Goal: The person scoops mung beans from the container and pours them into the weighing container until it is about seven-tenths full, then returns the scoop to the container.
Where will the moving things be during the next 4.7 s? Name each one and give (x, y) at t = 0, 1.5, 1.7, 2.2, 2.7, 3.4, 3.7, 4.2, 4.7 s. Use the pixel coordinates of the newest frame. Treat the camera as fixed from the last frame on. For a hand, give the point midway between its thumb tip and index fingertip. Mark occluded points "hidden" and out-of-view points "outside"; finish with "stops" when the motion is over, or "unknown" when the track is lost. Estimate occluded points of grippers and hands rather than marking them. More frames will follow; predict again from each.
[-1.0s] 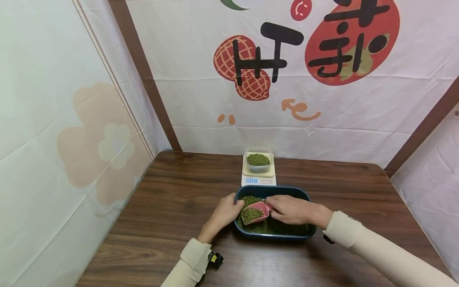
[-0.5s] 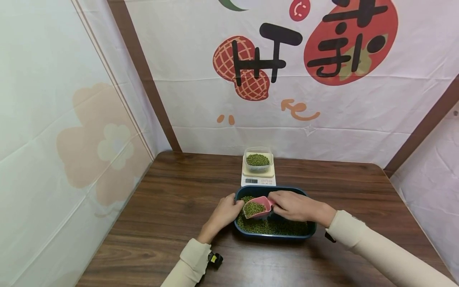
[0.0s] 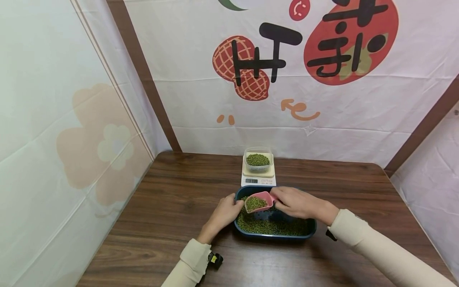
pink plastic scoop: (260, 202) (263, 178) (264, 175) (266, 166) (266, 161) (267, 155) stops
right hand: (265, 201) (268, 181) (268, 178) (270, 171) (270, 165) (271, 159) stops

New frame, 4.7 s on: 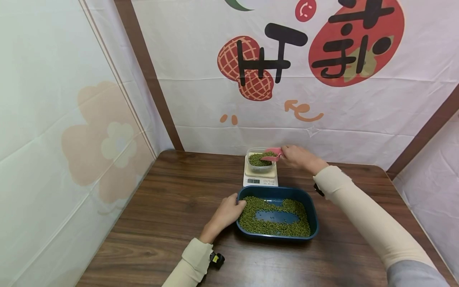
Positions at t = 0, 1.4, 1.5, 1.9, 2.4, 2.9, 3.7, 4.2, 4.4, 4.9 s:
pink plastic scoop: (272, 154) (274, 153) (274, 153) (273, 153) (275, 154) (276, 166) (268, 190) (266, 204) (265, 209) (265, 213)
right hand: (273, 156) (274, 153) (274, 153) (274, 153) (277, 155) (279, 169) (274, 192) (271, 205) (269, 209) (272, 213)

